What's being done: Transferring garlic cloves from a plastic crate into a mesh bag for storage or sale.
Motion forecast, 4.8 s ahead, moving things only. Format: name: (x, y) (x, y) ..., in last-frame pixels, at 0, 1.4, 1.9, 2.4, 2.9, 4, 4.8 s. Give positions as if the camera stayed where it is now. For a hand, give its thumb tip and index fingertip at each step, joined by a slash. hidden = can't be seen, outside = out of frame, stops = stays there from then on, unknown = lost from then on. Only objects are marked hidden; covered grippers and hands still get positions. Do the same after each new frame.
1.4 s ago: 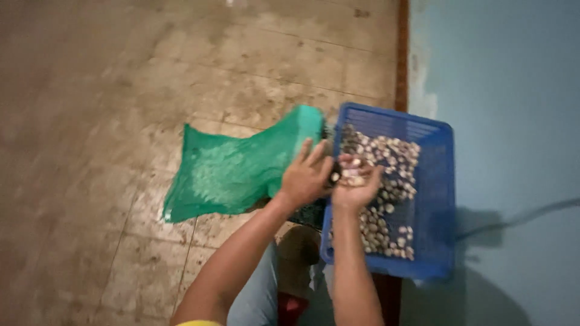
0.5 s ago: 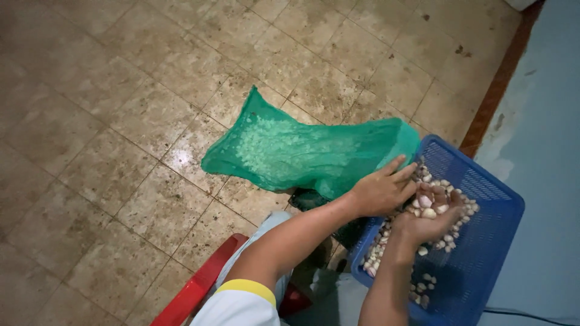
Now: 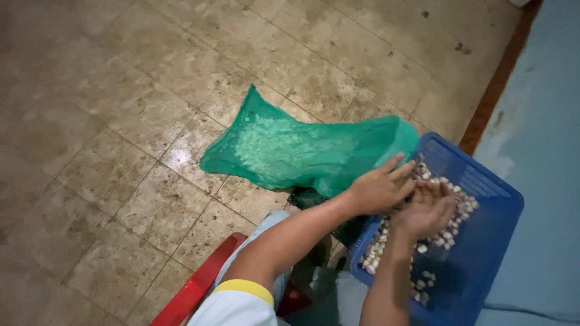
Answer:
handful of garlic cloves: hidden (382, 246) (422, 252) (425, 240) (433, 199) (433, 205) (429, 201)
left hand: (405, 186)/(405, 180) (401, 200)/(415, 179) (401, 198)/(412, 178) (403, 199)/(413, 179) stops
right hand: (453, 198)/(443, 186) (374, 248)/(378, 235) (439, 242)/(433, 235) (456, 248)/(442, 232) (460, 208)/(457, 194) (466, 217)/(455, 197) (459, 209)/(450, 196)

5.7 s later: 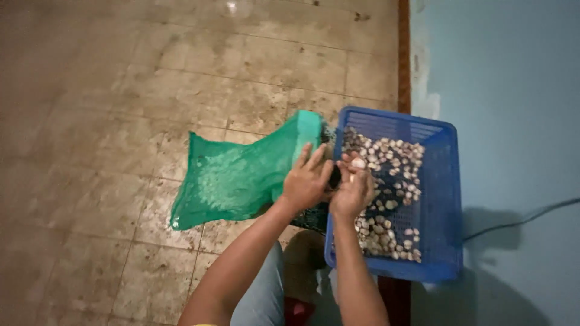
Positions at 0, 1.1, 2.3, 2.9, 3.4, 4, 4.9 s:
handful of garlic cloves: (355, 165) (348, 178) hidden hidden hidden hidden hidden
handful of garlic cloves: hidden hidden hidden hidden (360, 225) (377, 207) (358, 176)
left hand: (338, 186)/(329, 161) (336, 179)/(330, 160) (332, 183)/(326, 167) (332, 176)/(327, 166) (338, 187)/(328, 163) (331, 188)/(323, 165) (328, 176)/(323, 168)
right hand: (364, 170)/(350, 170) (341, 170)/(358, 154) (378, 209)/(391, 209) (361, 234)/(375, 233) (358, 223)/(352, 221) (396, 197)/(384, 196) (380, 166)/(367, 166)

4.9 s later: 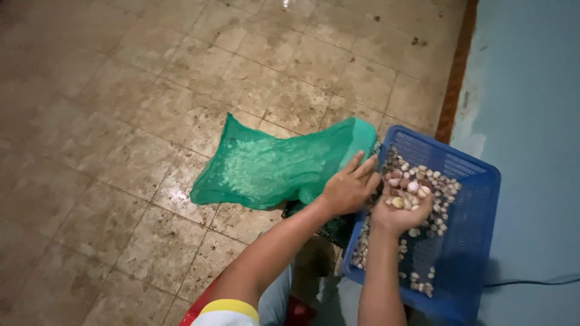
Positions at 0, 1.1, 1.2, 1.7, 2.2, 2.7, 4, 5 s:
handful of garlic cloves: (407, 193) (402, 194) (402, 195) (395, 190) (394, 188) hidden hidden hidden
handful of garlic cloves: hidden hidden hidden hidden hidden hidden (380, 237) (402, 194)
left hand: (376, 185)/(373, 176) (369, 196)/(374, 173) (376, 196)/(375, 172) (377, 190)/(378, 171) (374, 194)/(379, 171) (377, 194)/(380, 170) stops
right hand: (434, 189)/(420, 186) (434, 198)/(419, 182) (431, 198)/(421, 181) (426, 190)/(421, 181) (414, 184)/(413, 186) (428, 180)/(413, 170) (372, 236)/(373, 231) (433, 193)/(412, 184)

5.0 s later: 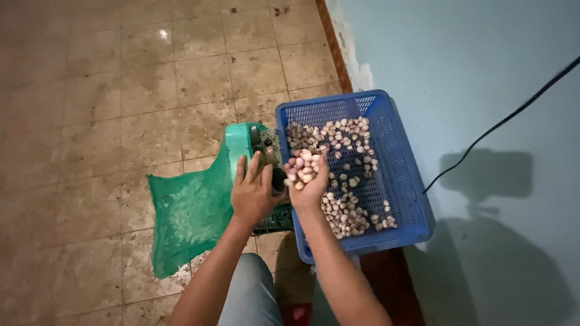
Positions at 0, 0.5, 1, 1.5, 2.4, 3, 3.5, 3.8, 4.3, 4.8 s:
handful of garlic cloves: hidden hidden hidden hidden hidden hidden hidden hidden (323, 219) (345, 197)
right hand: (324, 153)/(306, 155) (325, 148)/(303, 156) (309, 156)/(306, 149) (315, 157)/(302, 150) (313, 158)/(297, 148) (310, 204)/(318, 202) (315, 235)/(316, 213) (311, 234)/(313, 213) (308, 213)/(305, 203) (359, 183)/(346, 179)

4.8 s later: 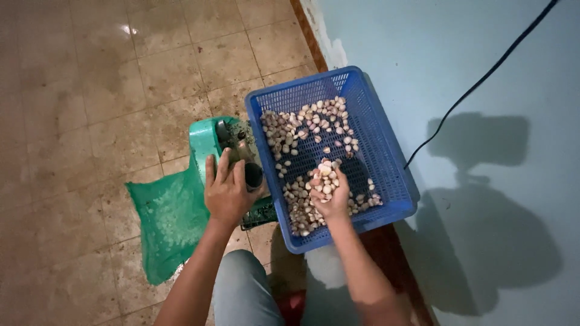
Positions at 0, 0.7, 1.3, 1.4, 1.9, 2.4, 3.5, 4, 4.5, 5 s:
handful of garlic cloves: (325, 180) (272, 155) (275, 158) (274, 158) (271, 159) (267, 161) (274, 161) (274, 165) (276, 162) (265, 166)
left hand: (264, 176)/(242, 160) (259, 172)/(240, 159) (260, 172)/(240, 156) (260, 172)/(240, 157) (260, 172)/(240, 156) (259, 171)/(238, 156) (254, 175)/(238, 168) (248, 173)/(240, 165) stops
right hand: (339, 165)/(325, 163) (292, 142)/(282, 137) (292, 147)/(283, 138) (292, 146)/(283, 137) (290, 148)/(278, 140) (290, 148)/(272, 146) (266, 152)/(267, 148) (261, 162)/(258, 157) (274, 150)/(271, 142) (278, 145)/(266, 150)

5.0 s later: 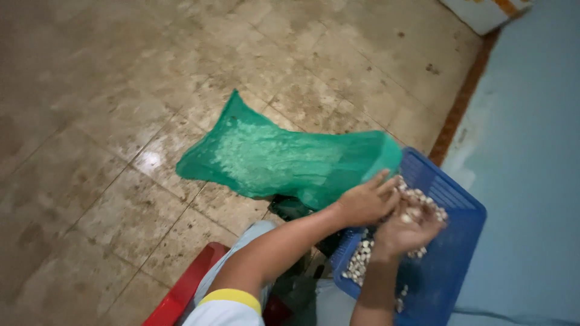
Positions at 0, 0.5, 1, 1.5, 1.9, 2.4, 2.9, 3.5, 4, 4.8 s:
handful of garlic cloves: hidden hidden hidden hidden (360, 253) (403, 255) (414, 228) (416, 220) (418, 226) hidden
right hand: (444, 217)/(427, 209) (436, 219)/(430, 195) (413, 206)/(413, 198) (349, 253)/(353, 252) (355, 258)/(358, 249) (418, 251)/(408, 251) (436, 229)/(430, 219) (439, 223)/(426, 212) (441, 223)/(427, 215) (427, 222)/(421, 207)

